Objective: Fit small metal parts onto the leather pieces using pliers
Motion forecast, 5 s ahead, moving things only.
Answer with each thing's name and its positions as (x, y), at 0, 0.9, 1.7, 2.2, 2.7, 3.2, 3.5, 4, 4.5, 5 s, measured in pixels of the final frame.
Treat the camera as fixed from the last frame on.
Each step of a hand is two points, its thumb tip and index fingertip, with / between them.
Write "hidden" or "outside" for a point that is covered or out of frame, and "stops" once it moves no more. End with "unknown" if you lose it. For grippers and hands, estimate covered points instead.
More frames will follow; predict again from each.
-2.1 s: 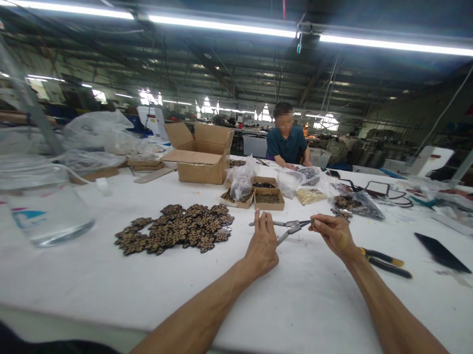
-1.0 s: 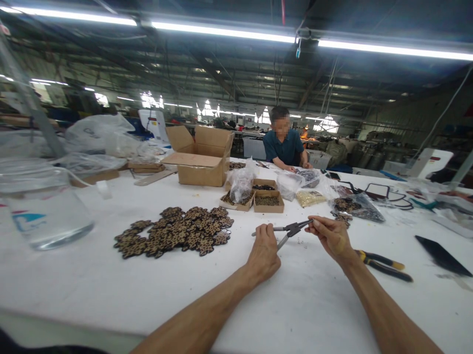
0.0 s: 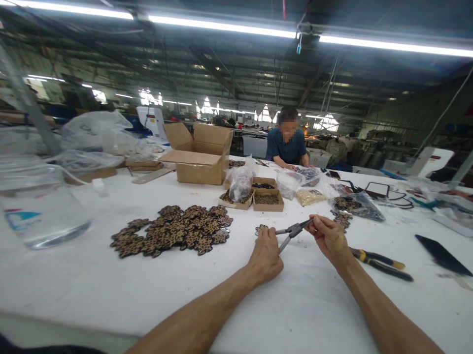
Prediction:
grey metal pliers: (294, 229) (293, 231) (292, 232) (293, 232) (292, 232) (292, 233) (287, 222) (282, 219) (286, 222) (290, 224)
left hand: (273, 260)/(279, 239) (268, 255)/(274, 236) (267, 256)/(273, 237) (267, 255)/(273, 237) (266, 256)/(273, 237) (269, 252)/(276, 233) (263, 244)/(270, 230) (263, 244)/(267, 231) (264, 244)/(268, 232) (265, 245)/(271, 232)
right hand: (316, 220)/(312, 218) (316, 228)/(313, 222) (316, 230)/(314, 223) (316, 229)/(312, 222) (317, 229)/(312, 222) (318, 224)/(314, 221) (307, 235)/(308, 240) (317, 232)/(312, 226) (324, 234)/(318, 233) (321, 239)/(321, 240)

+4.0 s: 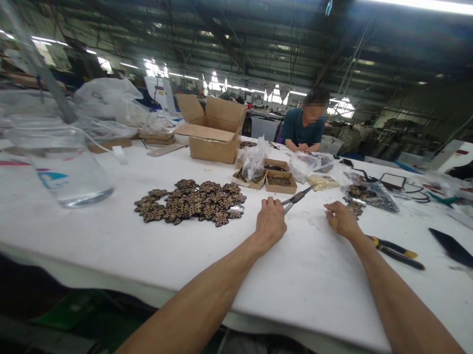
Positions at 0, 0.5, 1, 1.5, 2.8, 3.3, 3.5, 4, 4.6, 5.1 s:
grey metal pliers: (297, 198) (301, 201) (304, 203) (305, 209) (305, 210) (306, 212) (307, 211) (309, 212) (311, 214) (307, 210)
small metal part: hidden hidden hidden (337, 207) (328, 204) (330, 206) (331, 206) (332, 208) (332, 210) (327, 207)
left hand: (277, 219)/(281, 208) (278, 220)/(282, 209) (279, 221)/(285, 210) (279, 224)/(287, 213) (279, 228)/(287, 215) (280, 229)/(288, 215) (282, 232)/(291, 216) (281, 233)/(293, 215) (282, 233)/(294, 216) (280, 229)/(292, 210)
right hand: (328, 213)/(323, 208) (335, 216)/(329, 215) (332, 220)/(331, 221) (339, 208)/(338, 208) (333, 207)/(329, 203) (335, 209)/(332, 205) (336, 208)/(332, 204) (339, 211)/(333, 207) (339, 212)/(332, 208) (330, 207)/(327, 203)

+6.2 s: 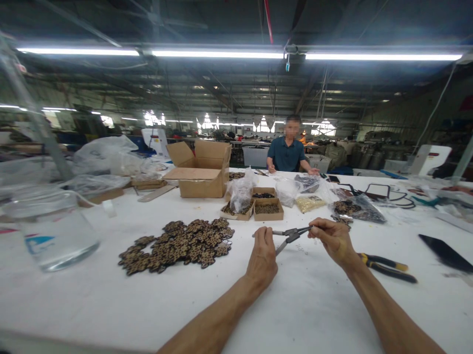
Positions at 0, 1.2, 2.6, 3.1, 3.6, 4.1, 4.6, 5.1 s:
small metal part: (310, 229) (309, 230) (310, 230) (310, 231) (310, 231) (310, 231) (307, 240) (300, 244)
left hand: (268, 255)/(275, 229) (267, 256)/(274, 234) (265, 260)/(272, 240) (266, 261)/(273, 240) (266, 261)/(273, 241) (265, 262)/(272, 237) (263, 250)/(267, 243) (263, 250)/(265, 239)
right hand: (312, 230)/(311, 225) (311, 231)/(311, 225) (313, 233)/(311, 228) (313, 233)/(312, 227) (313, 233)/(312, 227) (313, 234)/(311, 228) (306, 242)/(307, 240) (302, 248)/(300, 245)

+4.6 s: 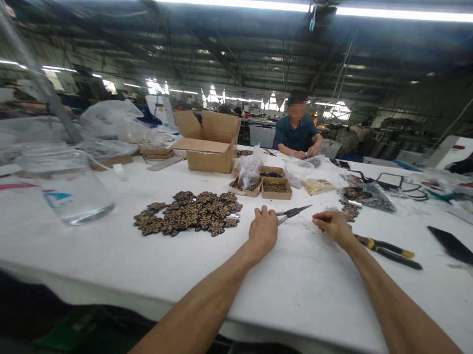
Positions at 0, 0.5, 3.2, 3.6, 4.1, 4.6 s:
small metal part: (313, 218) (305, 222) (321, 213) (319, 210) stops
right hand: (313, 220)/(312, 219) (307, 225)/(304, 223) (325, 206)/(325, 208) (324, 211)/(323, 209) (322, 212)/(321, 209) (320, 212)/(319, 210)

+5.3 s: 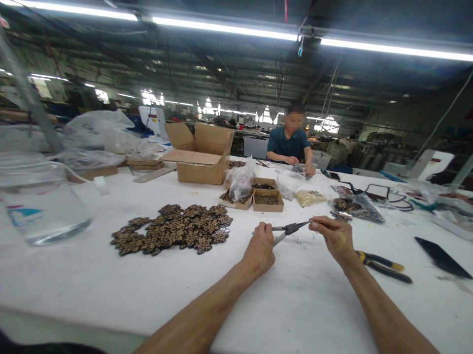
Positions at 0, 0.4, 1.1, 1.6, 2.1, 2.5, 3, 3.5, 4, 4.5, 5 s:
left hand: (264, 250)/(274, 234) (265, 251)/(275, 236) (267, 253)/(277, 233) (267, 251)/(279, 229) (267, 252)/(278, 230) (264, 250)/(275, 231) (263, 247)/(274, 228) (264, 252)/(273, 235) (266, 254)/(272, 237) (262, 247)/(269, 231) (264, 232)/(269, 217)

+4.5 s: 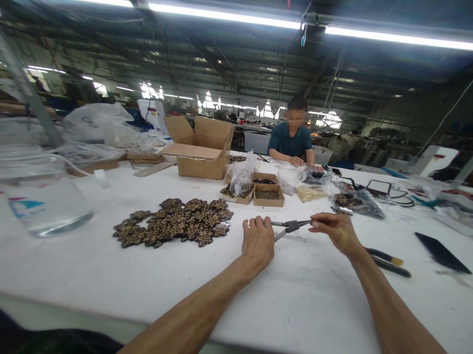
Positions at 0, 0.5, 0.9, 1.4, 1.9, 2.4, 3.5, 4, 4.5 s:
left hand: (262, 241)/(269, 225) (264, 226)/(270, 211) (264, 226)/(271, 211) (266, 225)/(270, 214) (264, 245)/(272, 227) (260, 254)/(275, 249) (266, 250)/(271, 230) (266, 250)/(271, 230) (265, 231)/(271, 217)
right hand: (315, 225)/(313, 218) (316, 225)/(316, 216) (316, 225)/(316, 217) (317, 225)/(316, 218) (317, 225)/(315, 220) (316, 223)/(312, 217) (315, 231)/(310, 227) (316, 232)/(310, 227) (316, 231)/(314, 223)

